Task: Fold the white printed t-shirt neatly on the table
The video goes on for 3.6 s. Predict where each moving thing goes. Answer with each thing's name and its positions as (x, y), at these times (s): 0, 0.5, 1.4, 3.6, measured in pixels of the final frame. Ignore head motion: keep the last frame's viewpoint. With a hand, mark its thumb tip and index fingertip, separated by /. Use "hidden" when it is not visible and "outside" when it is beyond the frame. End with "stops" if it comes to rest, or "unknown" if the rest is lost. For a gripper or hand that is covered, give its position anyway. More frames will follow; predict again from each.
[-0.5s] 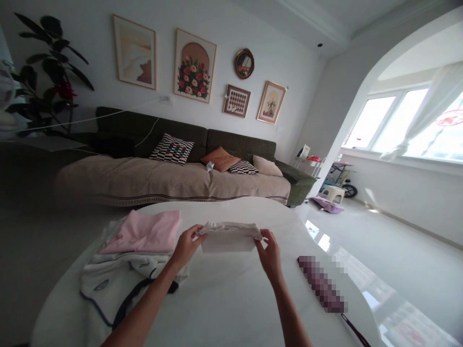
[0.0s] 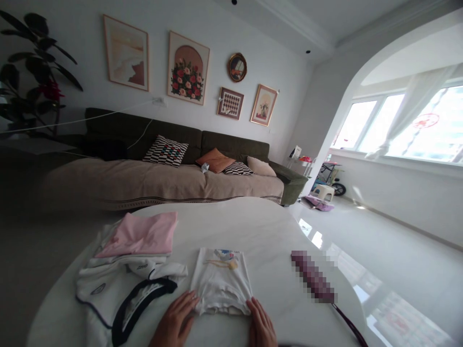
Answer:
white printed t-shirt: (221, 280) (222, 282) (248, 281) (278, 233)
left hand: (190, 321)/(200, 304) (191, 322)/(200, 309) (181, 315)/(185, 311) unknown
right hand: (256, 330)/(246, 307) (208, 287)/(218, 274) (235, 280)/(247, 273) (249, 253)/(253, 247)

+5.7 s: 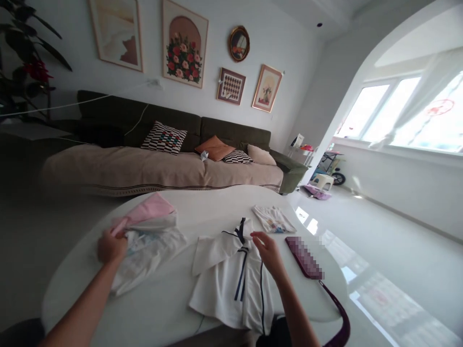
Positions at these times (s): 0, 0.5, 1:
pink garment: hidden (138, 226) (127, 219)
pale gray garment: hidden (144, 254) (124, 250)
right hand: (253, 238)/(250, 237) (252, 283)/(248, 280) (249, 312)/(246, 296)

